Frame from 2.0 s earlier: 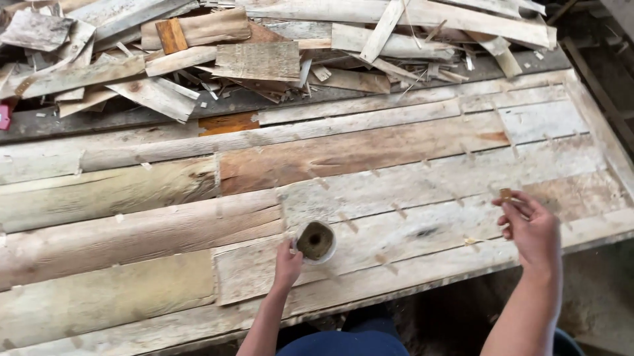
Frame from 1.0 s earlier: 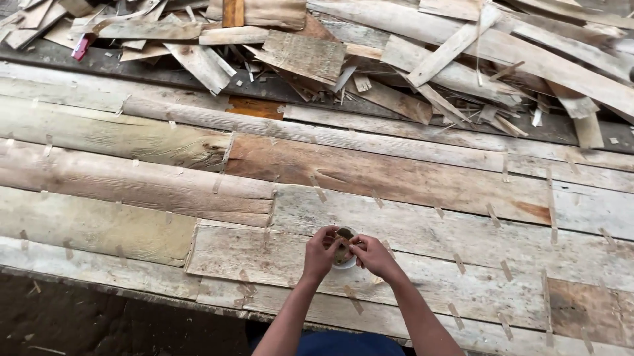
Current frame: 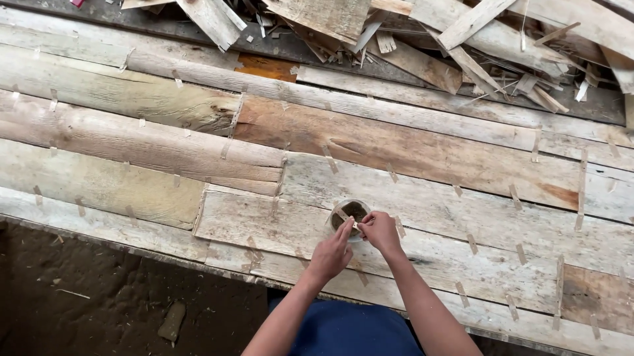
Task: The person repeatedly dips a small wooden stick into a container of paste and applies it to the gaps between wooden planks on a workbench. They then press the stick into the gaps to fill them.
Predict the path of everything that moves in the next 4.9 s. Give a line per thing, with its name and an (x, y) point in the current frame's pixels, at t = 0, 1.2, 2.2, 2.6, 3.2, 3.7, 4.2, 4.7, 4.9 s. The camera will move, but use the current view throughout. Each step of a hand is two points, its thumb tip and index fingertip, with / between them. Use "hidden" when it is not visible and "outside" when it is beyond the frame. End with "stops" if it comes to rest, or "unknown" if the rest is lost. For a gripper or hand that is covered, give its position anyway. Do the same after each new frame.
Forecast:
thin tan tape-like strip: (352, 222) (406, 201) (374, 138) (375, 139) (377, 155) (366, 130) (391, 144) (390, 178) (383, 194)
left hand: (347, 249)/(354, 221) (356, 253)/(359, 213) (350, 138)/(359, 119) (353, 137)/(366, 119) (349, 142)/(366, 128) (352, 141)/(368, 127) (356, 140)/(375, 129) (390, 174)/(389, 161) (379, 189)/(378, 172)
right hand: (358, 228)/(360, 225) (407, 202)/(408, 198) (373, 130)/(375, 131) (372, 128)/(373, 128) (368, 126)/(370, 126) (367, 127)/(367, 128) (388, 140)/(402, 133) (389, 182)/(395, 172) (381, 197)/(387, 189)

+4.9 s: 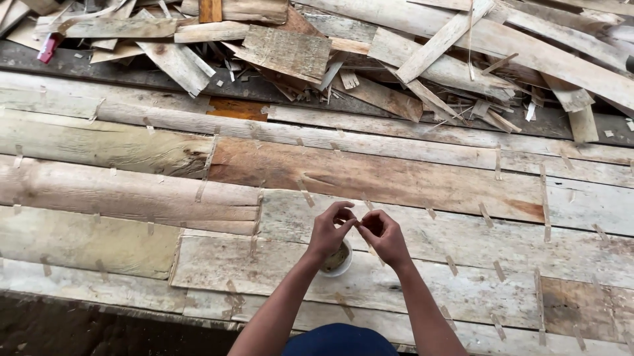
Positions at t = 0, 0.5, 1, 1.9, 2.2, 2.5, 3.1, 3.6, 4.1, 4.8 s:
thin tan tape-like strip: (360, 225) (349, 254) (330, 254) (327, 251) (332, 253) (336, 258) (393, 237) (411, 209) (394, 163) (395, 168)
left hand: (356, 221)/(353, 205) (340, 243)/(332, 230) (317, 242)/(310, 233) (330, 288)/(332, 250) (329, 279)/(326, 243) (326, 280)/(325, 244) (336, 284)/(333, 246) (344, 216)/(348, 213) (364, 183)/(370, 166) (375, 175)/(389, 159)
right hand: (358, 229)/(363, 220) (346, 255)/(350, 250) (340, 262)/(340, 260) (334, 257)/(338, 255) (334, 257)/(339, 254) (336, 261)/(343, 257) (399, 244)/(401, 241) (413, 207)/(414, 207) (396, 165)/(397, 165) (398, 166)/(398, 168)

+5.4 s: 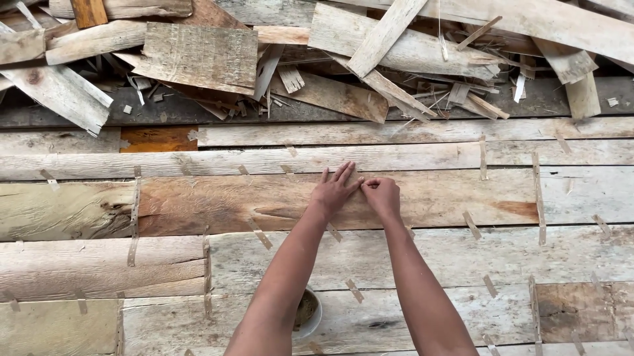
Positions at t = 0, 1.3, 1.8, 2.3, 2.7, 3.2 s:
thin tan tape-like strip: (362, 184) (355, 288) (324, 342) (301, 332) (296, 324) (299, 311)
left hand: (339, 195)/(362, 181) (355, 277)/(356, 257) (318, 335)/(311, 316) (286, 323)/(276, 304) (281, 344)/(281, 326) (293, 348)/(293, 305)
right hand: (363, 187)/(362, 185) (349, 291)/(357, 280) (320, 348)/(327, 331) (314, 344)/(314, 336) (307, 327)/(306, 323) (306, 316)/(304, 315)

